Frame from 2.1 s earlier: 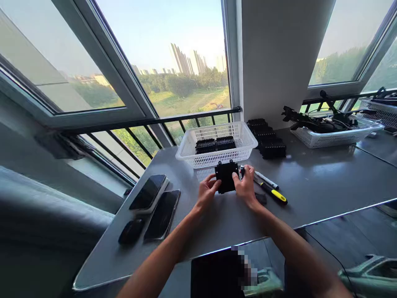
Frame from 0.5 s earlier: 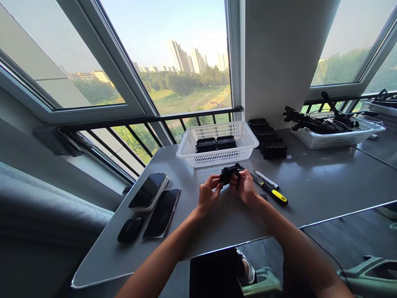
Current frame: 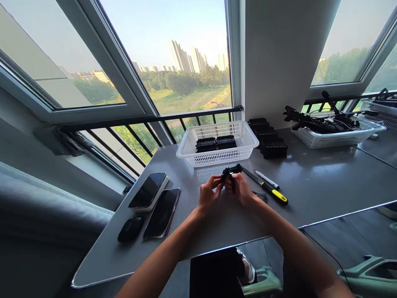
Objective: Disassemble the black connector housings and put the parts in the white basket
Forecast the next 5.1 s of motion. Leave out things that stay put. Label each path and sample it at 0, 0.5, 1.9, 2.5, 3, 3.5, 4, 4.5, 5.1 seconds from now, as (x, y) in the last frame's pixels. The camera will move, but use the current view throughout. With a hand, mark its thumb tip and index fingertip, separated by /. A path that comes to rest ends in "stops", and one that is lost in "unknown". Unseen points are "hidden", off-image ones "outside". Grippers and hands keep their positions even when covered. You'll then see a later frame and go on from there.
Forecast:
black plastic connector housing: (229, 173) (217, 169) (222, 166) (231, 169) (232, 170) (224, 167) (226, 168) (222, 166) (224, 169)
blue lighter: (233, 183) (240, 181) (239, 179) (232, 189) (231, 190) (239, 181) (240, 183) (241, 175) (243, 173)
left hand: (225, 184)/(223, 179) (212, 174)/(210, 168) (217, 176)/(210, 167) (222, 182)/(216, 173) (222, 183)/(218, 174) (218, 178)/(210, 169) (218, 179)/(211, 170) (215, 177)/(208, 168) (215, 178)/(211, 169)
right hand: (232, 175)/(231, 184) (236, 168)/(237, 176) (239, 168)/(236, 176) (227, 181)/(230, 187) (228, 181)/(230, 187) (238, 171)/(238, 180) (237, 174)/(238, 181) (233, 172)/(238, 177) (234, 172)/(240, 173)

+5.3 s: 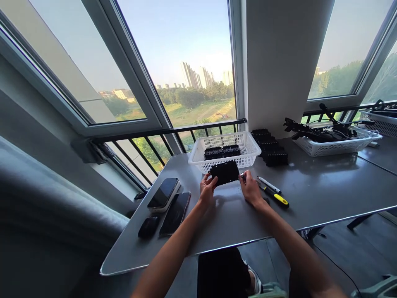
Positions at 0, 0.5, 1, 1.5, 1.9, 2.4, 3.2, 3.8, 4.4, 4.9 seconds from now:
black plastic connector housing: (225, 173) (219, 170) (224, 173) (233, 178) (230, 180) (222, 177) (228, 138) (235, 142) (234, 142) (231, 141)
flat file with yellow and black handle: (267, 190) (267, 190) (267, 190) (267, 190) (265, 189) (263, 185) (245, 132) (247, 136) (250, 137) (251, 136)
blue lighter: (244, 178) (234, 192) stops
left hand: (218, 178)/(213, 173) (214, 176)/(209, 172) (220, 180)/(215, 179) (222, 180)/(224, 179) (226, 183)/(217, 182) (219, 179)/(210, 180) (224, 138)/(216, 134) (232, 140)/(224, 138) (230, 140)/(223, 138) (228, 140)/(219, 137)
right hand: (239, 178)/(241, 178) (238, 195)/(233, 192) (250, 178)/(246, 176) (246, 180)/(244, 177) (254, 187)/(251, 180) (264, 184)/(260, 188) (243, 130)/(244, 135) (243, 132)/(246, 135) (245, 132)/(259, 139) (245, 132)/(259, 139)

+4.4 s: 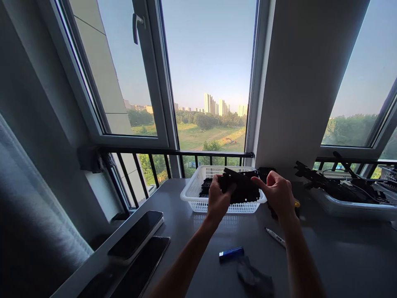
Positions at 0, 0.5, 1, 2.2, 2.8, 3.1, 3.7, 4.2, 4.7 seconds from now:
flat file with yellow and black handle: (260, 185) (261, 185) (268, 182) (281, 180) (254, 187) (268, 183) (263, 185) (261, 187) (269, 181)
right hand: (255, 178)/(271, 189) (255, 178)/(271, 189) (262, 175)/(272, 186) (270, 175)/(269, 182) (247, 182)/(258, 190) (257, 179)/(270, 190) (255, 181)/(268, 191) (251, 182)/(266, 193) (264, 175)/(271, 185)

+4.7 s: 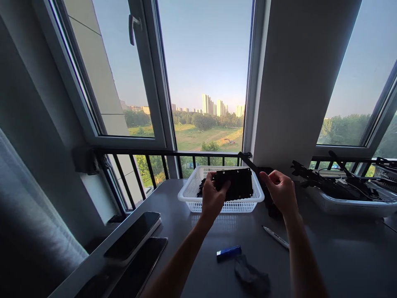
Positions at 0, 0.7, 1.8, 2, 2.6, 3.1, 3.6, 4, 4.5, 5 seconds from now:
black plastic connector housing: (233, 185) (243, 184) (244, 184) (244, 184) (245, 184) (239, 187) (236, 186) stops
flat file with yellow and black handle: (265, 180) (269, 176) (271, 177) (271, 177) (272, 177) (262, 179) (254, 187) (261, 183) (266, 182) (267, 182)
left hand: (230, 181)/(221, 175) (226, 177)/(225, 173) (219, 174)/(219, 175) (219, 171)/(219, 177) (224, 173)/(224, 168) (237, 185)/(229, 175) (234, 184)/(225, 175) stops
right hand: (260, 174)/(267, 184) (253, 181)/(255, 185) (254, 181)/(258, 185) (254, 181)/(258, 185) (255, 180)/(260, 184) (250, 181)/(253, 178) (248, 180)/(259, 191) (254, 178)/(266, 190) (258, 177)/(270, 190) (258, 176)/(270, 190)

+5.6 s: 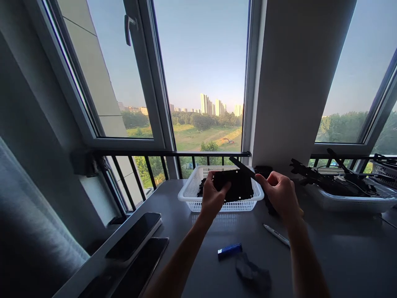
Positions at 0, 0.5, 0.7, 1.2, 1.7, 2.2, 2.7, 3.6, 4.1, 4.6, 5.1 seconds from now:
black plastic connector housing: (234, 185) (235, 186) (239, 192) (239, 191) (238, 183) (243, 196) (234, 189) (232, 186) stops
flat file with yellow and black handle: (264, 182) (269, 176) (261, 174) (264, 176) (268, 180) (267, 177) (246, 188) (244, 190) (252, 186) (248, 188) (246, 188)
left hand: (231, 183)/(223, 175) (233, 184)/(225, 176) (237, 190)/(233, 180) (238, 188)/(230, 175) (226, 175)/(225, 168) (242, 192)/(240, 181) (235, 186)/(229, 176) (233, 184)/(224, 177) (230, 183)/(221, 175) stops
right hand: (255, 176)/(267, 190) (261, 172)/(268, 180) (246, 178)/(258, 172) (252, 180)/(253, 185) (253, 177)/(253, 179) (252, 177)/(252, 178) (239, 182)/(243, 199) (240, 184)/(242, 200) (246, 181)/(248, 193) (242, 183)/(245, 199) (243, 184)/(245, 195)

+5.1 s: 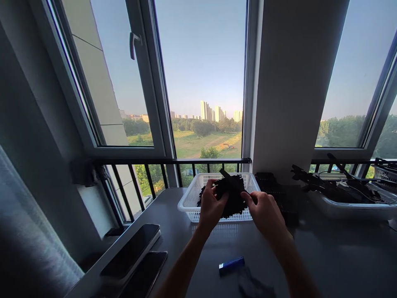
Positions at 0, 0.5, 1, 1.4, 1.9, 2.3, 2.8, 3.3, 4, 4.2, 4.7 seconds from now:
flat file with yellow and black handle: (247, 197) (251, 196) (253, 192) (254, 192) (258, 192) (257, 190) (253, 198) (258, 198) (265, 193) (260, 197) (263, 195)
right hand: (245, 193)/(247, 205) (245, 191)/(247, 205) (248, 189)/(248, 201) (247, 189)/(247, 198) (245, 194)/(245, 194) (249, 185)/(254, 194) (245, 190)/(258, 200) (248, 189)/(262, 200) (254, 187)/(268, 199) (251, 188)/(266, 200) (254, 186)/(268, 198)

